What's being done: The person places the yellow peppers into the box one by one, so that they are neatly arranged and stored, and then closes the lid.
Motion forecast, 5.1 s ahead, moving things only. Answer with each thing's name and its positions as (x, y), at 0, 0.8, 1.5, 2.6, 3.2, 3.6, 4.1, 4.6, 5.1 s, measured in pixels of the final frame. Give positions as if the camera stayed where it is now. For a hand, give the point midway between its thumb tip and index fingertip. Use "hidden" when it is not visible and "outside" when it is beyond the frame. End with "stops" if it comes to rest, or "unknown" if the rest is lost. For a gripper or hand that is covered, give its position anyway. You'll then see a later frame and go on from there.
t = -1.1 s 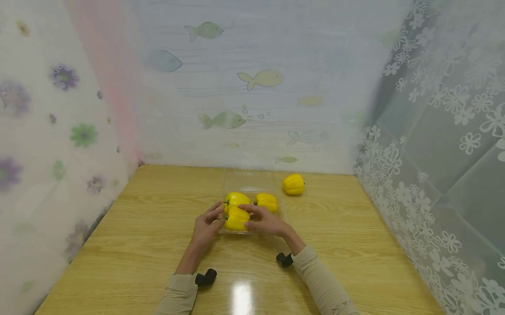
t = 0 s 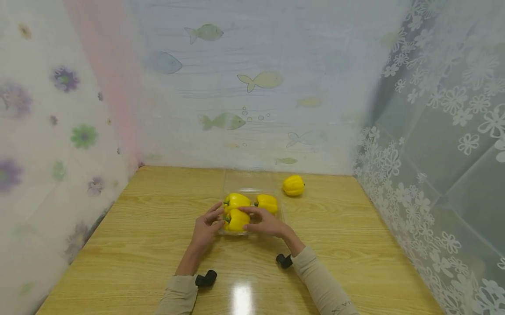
yellow bell pepper: (294, 186) (294, 186) (291, 185) (291, 183) (291, 184) (291, 194) stops
right hand: (239, 217) (252, 204) (283, 179) (289, 181) (289, 182) (289, 190) stops

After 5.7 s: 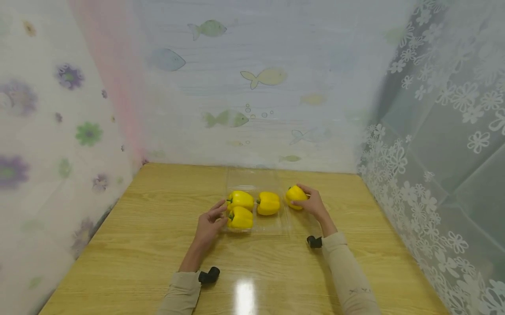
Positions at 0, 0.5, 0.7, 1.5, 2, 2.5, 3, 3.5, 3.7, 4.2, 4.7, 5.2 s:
yellow bell pepper: (297, 197) (297, 197) (296, 198) (297, 197) (298, 196) (298, 187) (296, 186) (291, 191) (287, 196) (277, 206) (271, 213) (269, 214)
right hand: (292, 192) (294, 194) (294, 194) (295, 194) (297, 191) (295, 186) (295, 186) (289, 191) (284, 196) (275, 204) (269, 210) (266, 211)

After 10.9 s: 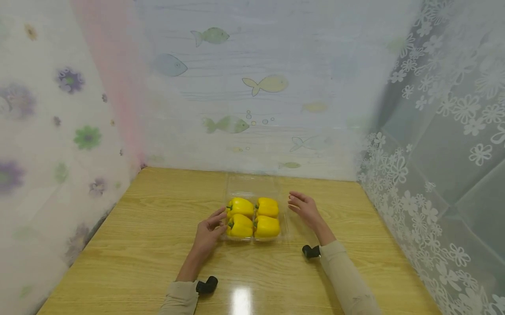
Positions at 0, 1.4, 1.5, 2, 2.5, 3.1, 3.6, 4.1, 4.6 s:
right hand: (289, 195) (279, 189) (279, 188) (281, 181) (283, 175) (283, 178) (285, 180) (287, 180) (287, 187)

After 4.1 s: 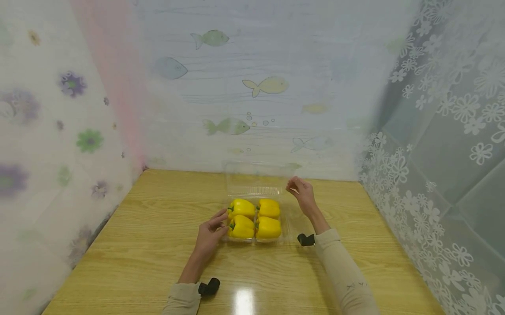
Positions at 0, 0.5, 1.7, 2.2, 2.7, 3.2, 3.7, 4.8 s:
left hand: (226, 221) (227, 221) (219, 213) (220, 212) (220, 213) (220, 212) (220, 222) (221, 228)
right hand: (288, 181) (288, 187) (288, 206) (288, 211) (287, 219) (286, 223) stops

